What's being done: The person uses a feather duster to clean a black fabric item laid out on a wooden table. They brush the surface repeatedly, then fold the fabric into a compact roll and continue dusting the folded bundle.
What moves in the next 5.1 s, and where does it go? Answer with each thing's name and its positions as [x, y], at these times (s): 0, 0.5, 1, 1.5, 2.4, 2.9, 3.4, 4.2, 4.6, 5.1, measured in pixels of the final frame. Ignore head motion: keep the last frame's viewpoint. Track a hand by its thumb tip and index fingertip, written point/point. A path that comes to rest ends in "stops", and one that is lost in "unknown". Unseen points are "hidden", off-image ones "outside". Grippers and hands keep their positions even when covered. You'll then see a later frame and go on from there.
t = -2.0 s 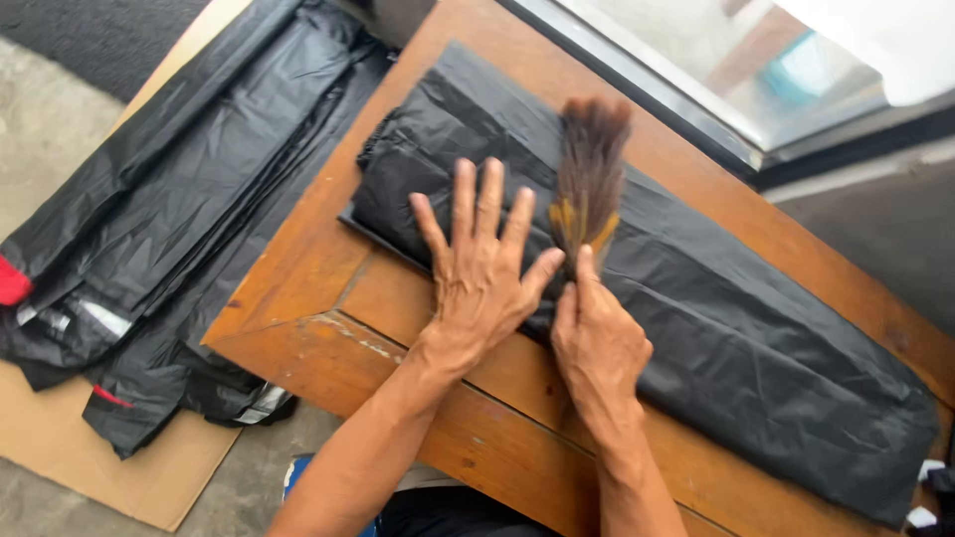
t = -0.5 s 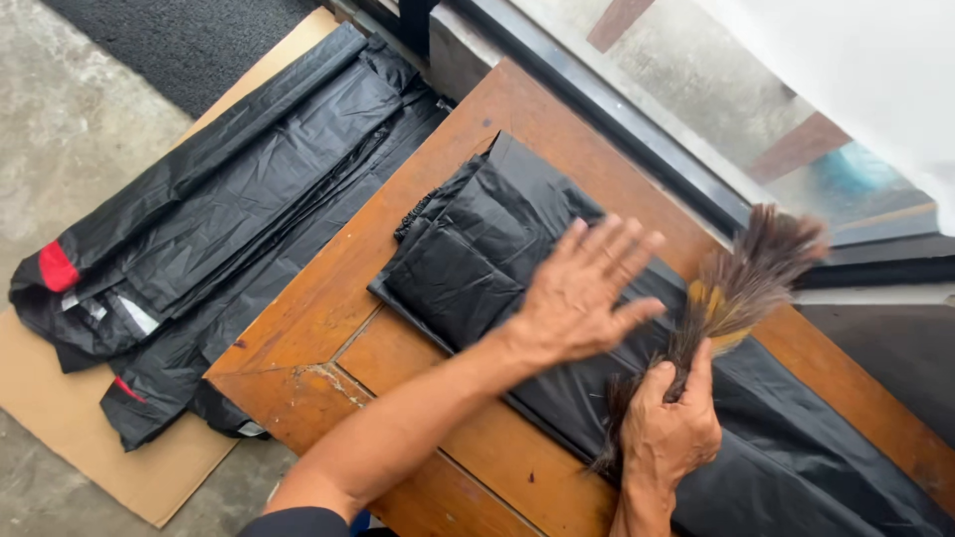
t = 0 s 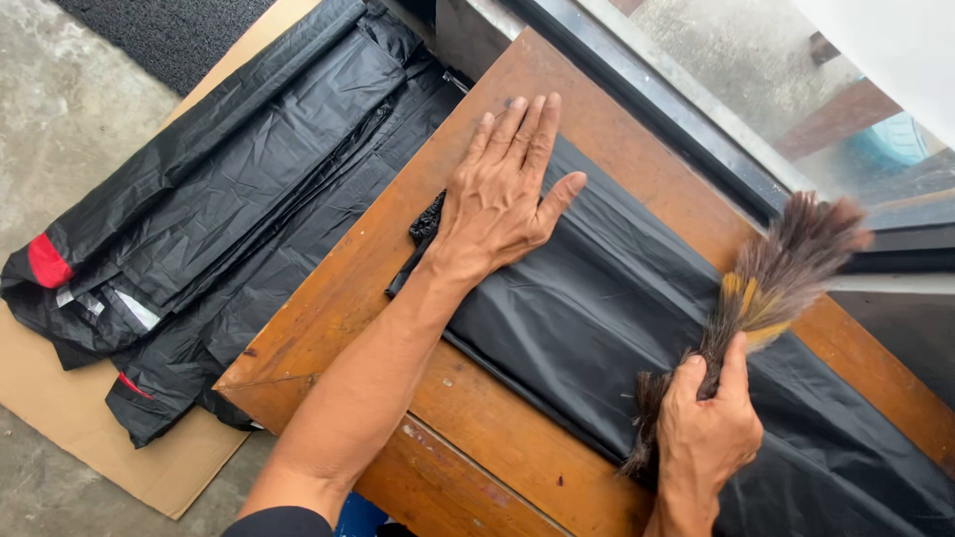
brown and yellow feather duster: [745, 318] [521, 226] outside outside outside stops
folded black rain pants: [686, 351] [687, 370] [725, 404] [734, 422] [835, 491] [763, 451] outside [697, 420] [662, 384] [678, 396]
left hand: [581, 180]/[553, 101] [574, 166]/[544, 81] [611, 226]/[604, 144] outside/[782, 500] outside [706, 496]/[721, 483] outside [665, 268]/[688, 254] outside/[873, 514] outside/[892, 509]
right hand: [699, 362]/[744, 334] [505, 267]/[516, 269] outside/[847, 519] outside/[804, 509] outside outside outside outside/[864, 522] outside outside

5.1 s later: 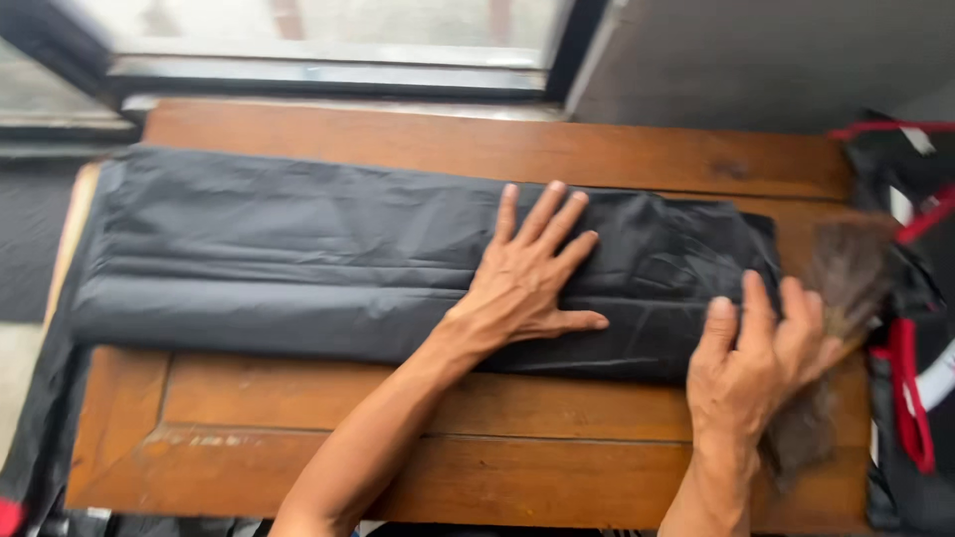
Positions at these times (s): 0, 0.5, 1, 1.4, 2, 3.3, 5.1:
brown and yellow feather duster: [830, 336] [863, 331] [785, 292] [748, 287] [669, 304] [507, 272] [504, 220]
folded black rain pants: [433, 268] [430, 273] [433, 265] [432, 264] [446, 269] [452, 275] [476, 242]
left hand: [603, 326]/[594, 234] [623, 336]/[629, 232] [625, 332]/[631, 229] [623, 306]/[618, 225] [494, 217]/[503, 184] [469, 228]/[470, 196] unknown
right hand: [723, 303]/[749, 280] [823, 417]/[868, 378] [779, 365]/[787, 328] [760, 369]/[763, 328] [671, 385]/[680, 340] [545, 354]/[544, 310] [484, 179]/[490, 149]

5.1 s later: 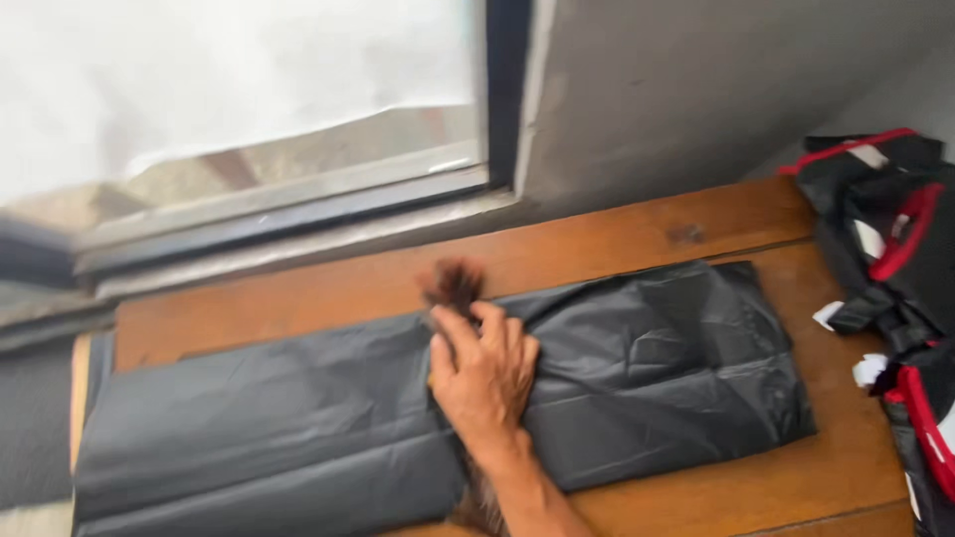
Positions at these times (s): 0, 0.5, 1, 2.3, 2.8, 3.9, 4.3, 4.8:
brown and yellow feather duster: [466, 391] [455, 420] [702, 392] [444, 467] [417, 472] [510, 427] [478, 450] [440, 448]
folded black rain pants: [445, 418] [419, 450] [481, 449] [439, 451] [427, 444] [440, 444] [443, 439] [453, 438]
right hand: [439, 344]/[436, 316] [432, 500]/[419, 438] [702, 476]/[693, 422] outside/[463, 491] outside/[423, 488] [541, 500]/[520, 444] [517, 511]/[515, 454] [472, 508]/[465, 451]

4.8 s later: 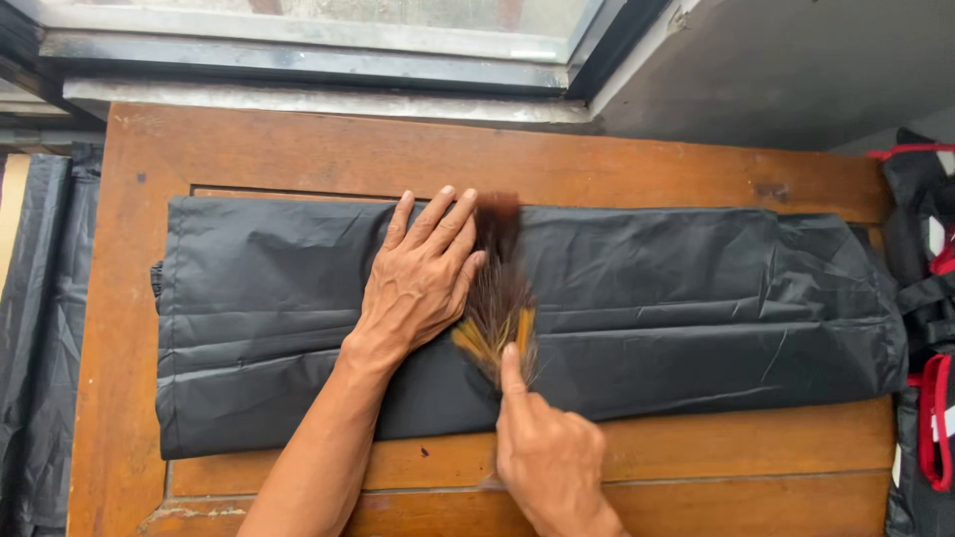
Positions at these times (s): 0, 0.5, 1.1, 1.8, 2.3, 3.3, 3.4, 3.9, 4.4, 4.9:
brown and yellow feather duster: [497, 334] [531, 344] [584, 340] [557, 306] [422, 351] [377, 350] [333, 346] [394, 353] [309, 323] [322, 308]
folded black rain pants: [530, 321] [513, 321] [509, 321] [532, 314] [542, 299] [529, 300] [526, 299] [529, 296] [557, 279] [508, 315]
left hand: [479, 251]/[481, 208] [482, 251]/[490, 207] [483, 250]/[487, 208] [480, 254]/[471, 195] [465, 258]/[448, 229] [443, 339]/[408, 272] [398, 325]/[355, 264] [451, 375]/[421, 305] [371, 296]/[344, 238] [190, 270]/[193, 236]
right hand: [521, 398]/[527, 340] [564, 406]/[565, 353] [617, 399]/[619, 347] [543, 373]/[554, 318] [480, 270]/[471, 243] [489, 260]/[477, 232] [491, 261]/[479, 232] [491, 259]/[480, 230] [511, 255]/[511, 223] [352, 431]/[353, 349]

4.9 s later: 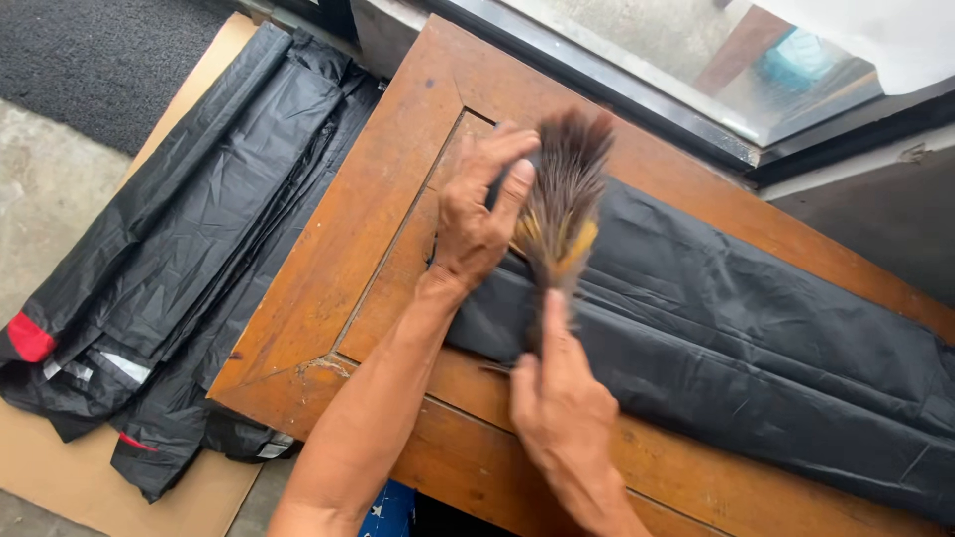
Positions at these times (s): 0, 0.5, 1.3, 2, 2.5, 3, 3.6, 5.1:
brown and yellow feather duster: [554, 251] [538, 265] [495, 277] [676, 332] [701, 367] [693, 394] [781, 454] [899, 469]
folded black rain pants: [701, 328] [705, 328] [722, 346] [722, 346] [736, 347] [746, 354] [725, 351] [673, 325]
left hand: [527, 169]/[538, 144] [475, 128]/[510, 107] [572, 188]/[572, 138] [760, 344]/[784, 274] [743, 352]/[764, 293] [752, 355]/[765, 293] [784, 330]/[822, 290] [792, 443]/[836, 375]
right hand: [530, 365]/[563, 296] [506, 382]/[538, 317] [479, 371]/[498, 296] [662, 435]/[670, 389] [698, 475]/[714, 419] [682, 511]/[716, 460] outside/[818, 531] outside/[883, 519]

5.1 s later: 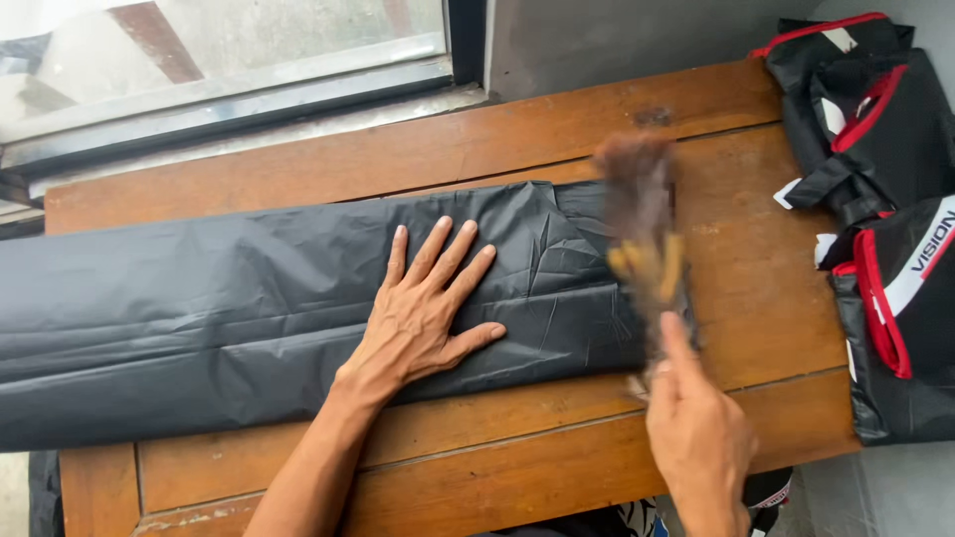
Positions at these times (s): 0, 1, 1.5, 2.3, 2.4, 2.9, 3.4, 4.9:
brown and yellow feather duster: [646, 268] [646, 279] [647, 294] [618, 296] [684, 291] [627, 283] [682, 276] [526, 276]
folded black rain pants: [321, 313] [359, 309] [374, 311] [381, 304] [376, 307] [383, 302] [414, 302] [411, 294]
left hand: [504, 328]/[493, 248] [394, 231]/[386, 187] [405, 232]/[401, 199] [434, 245]/[421, 200] [425, 266]/[416, 216] [422, 266]/[413, 216] [455, 264]/[441, 212] [384, 248]/[375, 198]
right hand: [660, 373]/[662, 321] [651, 392]/[660, 347] [641, 406]/[642, 362] [634, 403]/[639, 357] [651, 400]/[666, 354] [625, 391]/[627, 342] [669, 381]/[674, 336] [535, 380]/[533, 332]

